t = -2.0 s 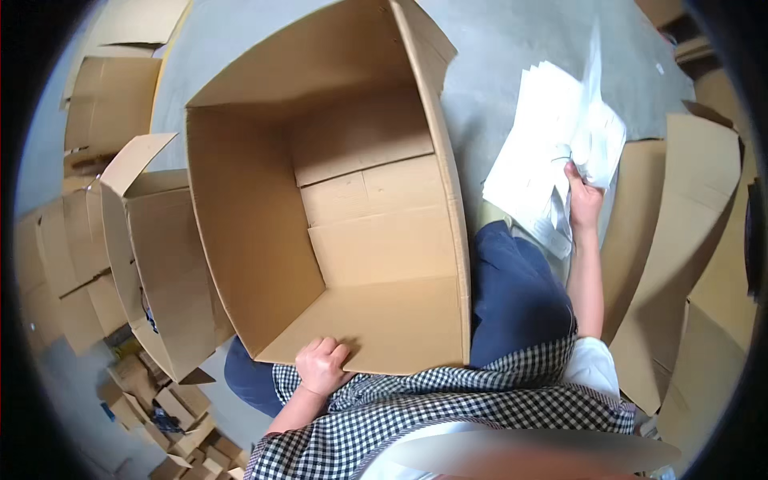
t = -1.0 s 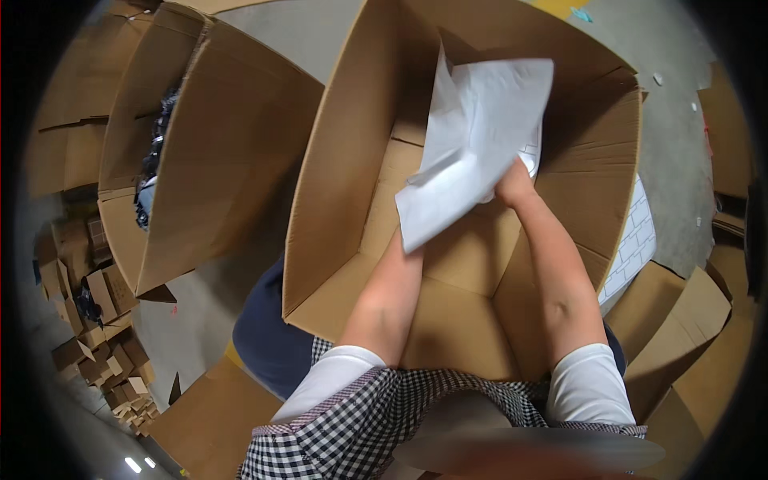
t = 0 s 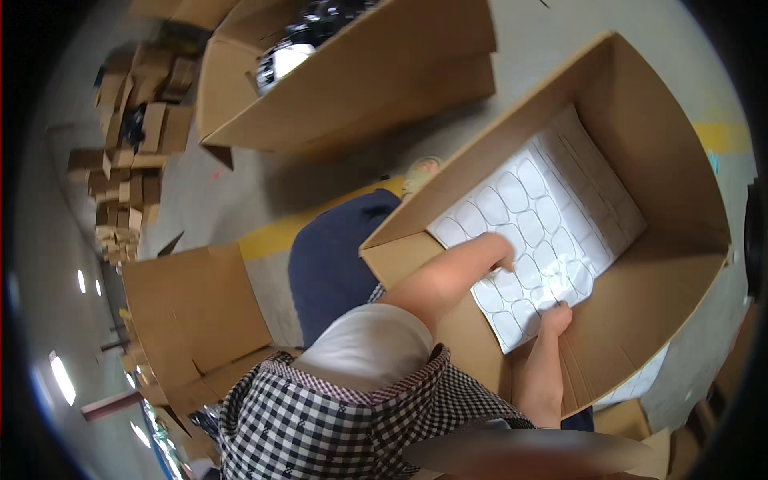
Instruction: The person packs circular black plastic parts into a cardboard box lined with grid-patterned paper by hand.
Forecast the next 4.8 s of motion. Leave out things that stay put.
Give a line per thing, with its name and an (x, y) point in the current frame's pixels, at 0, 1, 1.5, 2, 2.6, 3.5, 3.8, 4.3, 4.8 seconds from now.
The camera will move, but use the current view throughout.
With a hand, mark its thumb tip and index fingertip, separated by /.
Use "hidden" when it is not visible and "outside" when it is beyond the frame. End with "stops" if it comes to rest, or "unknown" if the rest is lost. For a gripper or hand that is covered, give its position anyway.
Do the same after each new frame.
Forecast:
open cardboard packing box: (558, 234) (563, 258) (573, 257) (590, 259) (573, 256) (586, 252) stops
white grid-patterned paper sheets: (534, 234) (553, 243) stops
large cardboard box with creased sides: (342, 66) (339, 71) (285, 136) (273, 166) (294, 163) stops
bunch of round black plastic parts: hidden hidden hidden hidden hidden (218, 173) (255, 162) (262, 162) (264, 155)
left hand: (509, 273)/(493, 271) (270, 149)/(261, 144) (289, 230)/(277, 231) (270, 284)/(257, 275) (289, 83)/(286, 72) (263, 164)/(267, 152) (309, 178)/(307, 156) (306, 172)/(301, 170) (309, 164)/(302, 161)
right hand: (555, 308)/(557, 304) (495, 362)/(511, 353) (517, 361)/(526, 351) (525, 370)/(529, 366) (513, 371)/(522, 370) (519, 369)/(533, 369) stops

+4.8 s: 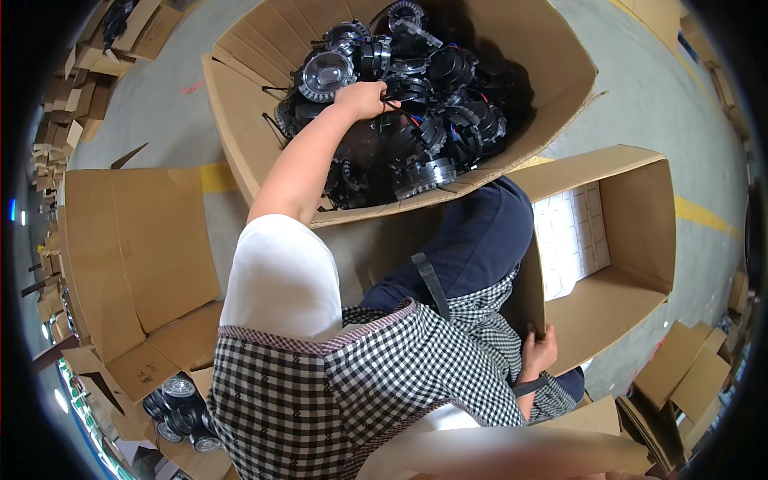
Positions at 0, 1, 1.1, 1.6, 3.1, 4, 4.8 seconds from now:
open cardboard packing box: (598, 250) (584, 260) (585, 261) (589, 265) (590, 252) (590, 258) (597, 261)
bunch of round black plastic parts: (360, 74) (527, 45) (569, 59) (612, 260) (564, 258) stops
round black parts with clear lenses: hidden hidden hidden hidden (475, 111) (460, 50) (579, 234)
right hand: (533, 326)/(542, 325) (519, 320)/(530, 321) (518, 320)/(528, 319) (519, 324)/(521, 325) (533, 325)/(542, 324) (531, 323)/(543, 321) (530, 321)/(544, 316)

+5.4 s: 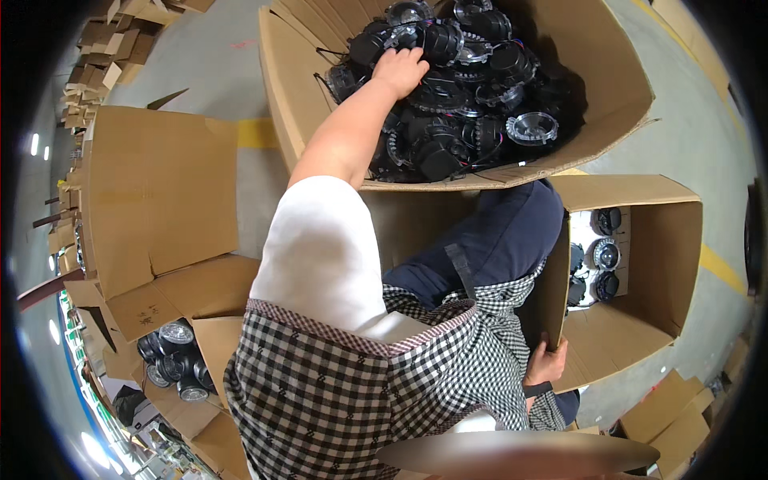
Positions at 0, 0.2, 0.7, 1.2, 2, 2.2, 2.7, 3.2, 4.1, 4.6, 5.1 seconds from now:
open cardboard packing box: (624, 270) (623, 270) (623, 272) (623, 272) (609, 276) (609, 290) (608, 284) (612, 277) (622, 271) (632, 282) (631, 283)
bunch of round black plastic parts: hidden (448, 97) (514, 67) (504, 109) (617, 121) (655, 249) (576, 299) stops
left hand: (409, 78)/(424, 69) (453, 89)/(444, 81) (485, 70)/(476, 62) (498, 166)/(475, 143) (629, 105)/(616, 101) (668, 257)/(654, 245) (626, 341)/(624, 338) outside (358, 75)/(353, 71) (364, 80)/(358, 81) (367, 71)/(362, 76)
right hand: (547, 335)/(557, 336) (547, 335)/(558, 335) (547, 335)/(557, 338) (549, 332)/(558, 336) (538, 327)/(551, 329) (536, 326)/(550, 327) (537, 321)/(549, 327) (537, 324)/(551, 327) (545, 339)/(555, 339) (551, 352)/(562, 349) (553, 355)/(567, 355)

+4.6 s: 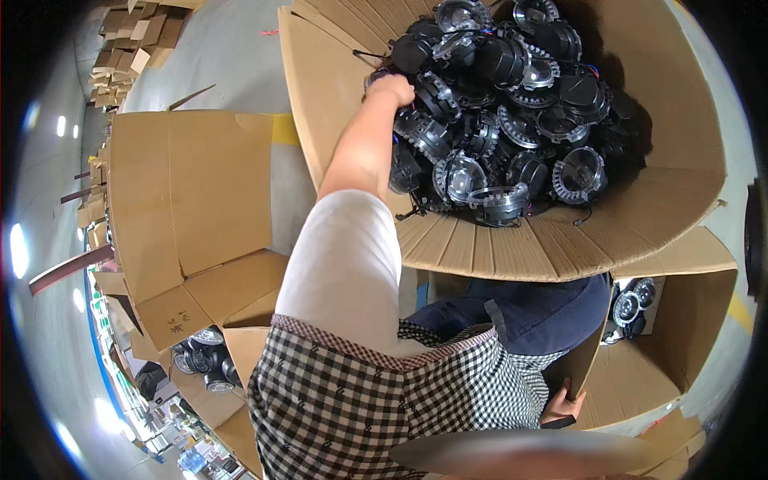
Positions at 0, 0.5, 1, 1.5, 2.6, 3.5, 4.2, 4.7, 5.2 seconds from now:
open cardboard packing box: (654, 324) (654, 323) (652, 321) (653, 323) (632, 317) (639, 307) (650, 308) (650, 330) (648, 300)
bunch of round black plastic parts: (414, 110) (420, 108) (428, 77) (460, 50) (696, 319) (596, 313) stops
bunch of round black plastic parts: hidden hidden hidden hidden hidden hidden (417, 66) (430, 80) (424, 106)
left hand: (410, 88)/(403, 87) (413, 78)/(407, 82) (436, 32)/(413, 28) (494, 20)/(440, 8) unknown
right hand: (568, 381)/(579, 379) (570, 381)/(583, 383) (569, 377)/(581, 381) (570, 381)/(583, 382) (557, 350)/(568, 355) (564, 355)/(576, 356) (568, 368)/(581, 372) (568, 382)/(586, 388) (568, 362)/(584, 366)

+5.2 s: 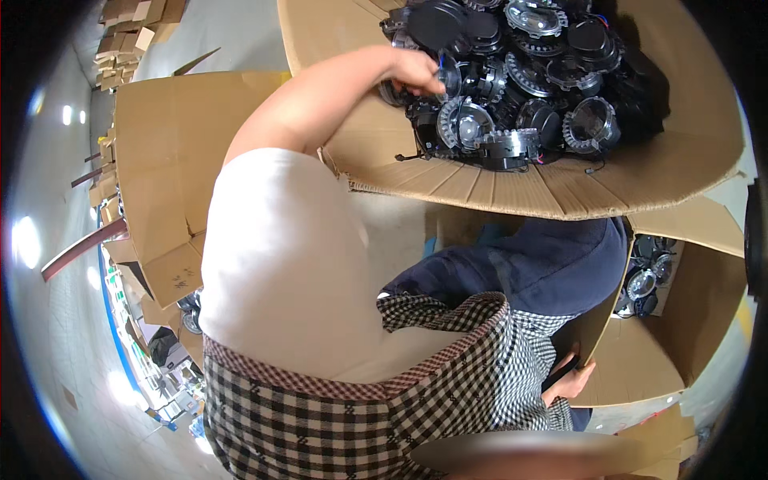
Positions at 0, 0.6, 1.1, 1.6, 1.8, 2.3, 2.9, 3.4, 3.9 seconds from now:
open cardboard packing box: (666, 294) (662, 297) (662, 297) (660, 305) (662, 301) (654, 308) (646, 321) (648, 313) (648, 299)
bunch of round black plastic parts: (434, 50) (436, 89) (439, 83) (443, 78) (447, 79) (525, 71) (672, 409) (609, 306) (616, 276)
left hand: (444, 91)/(432, 92) (413, 145)/(407, 139) (419, 141)/(416, 136) (415, 135)/(416, 131) (413, 122)/(412, 119) (451, 71)/(451, 65) unknown
right hand: (577, 346)/(592, 353) (576, 343)/(592, 351) (576, 339)/(588, 346) (576, 339)/(589, 345) (578, 336)/(590, 342) (575, 338)/(587, 342) (569, 327)/(578, 337) (569, 322)/(577, 333) (569, 328)/(582, 332)

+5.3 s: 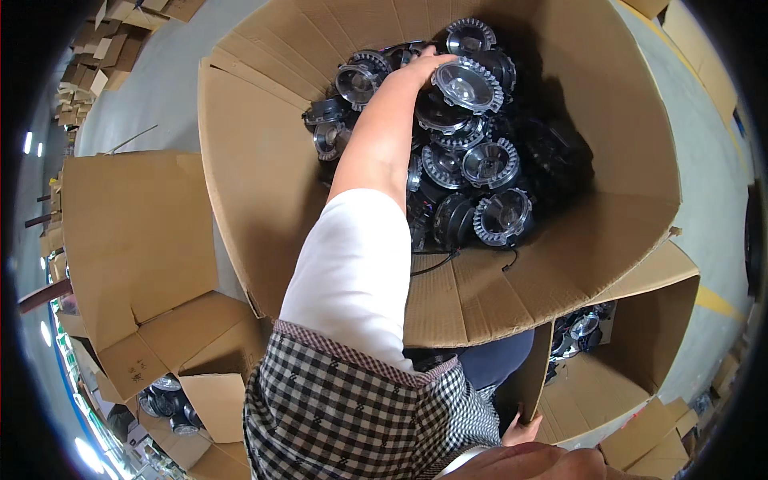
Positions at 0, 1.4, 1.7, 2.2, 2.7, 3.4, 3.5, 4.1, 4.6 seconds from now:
open cardboard packing box: (612, 342) (594, 321) (583, 322) (578, 323) (574, 312) stops
bunch of round black plastic parts: (462, 90) (414, 149) (483, 160) (618, 422) (527, 333) stops
round black plastic part: (597, 269) (597, 269) (597, 269) (597, 269) (597, 269) (596, 269) (594, 269) (613, 256) (615, 257)
round black plastic part: (602, 305) (602, 305) (602, 305) (602, 305) (602, 305) (589, 293) (590, 293) (601, 287) (613, 282)
left hand: (448, 60)/(439, 46) (416, 129)/(401, 111) (488, 141)/(466, 128) (638, 418)/(641, 398) (536, 348)/(542, 320) (582, 272)/(602, 258) (583, 272)/(601, 255) (611, 251)/(604, 240) (599, 259)/(612, 243)
right hand: (519, 406)/(535, 409) (513, 393)/(531, 392) (514, 390)/(528, 394) (508, 384)/(517, 390) (590, 393)/(598, 387) (586, 296)/(593, 298) (586, 298)/(595, 302) (597, 286)/(604, 293) (620, 281)/(615, 274)

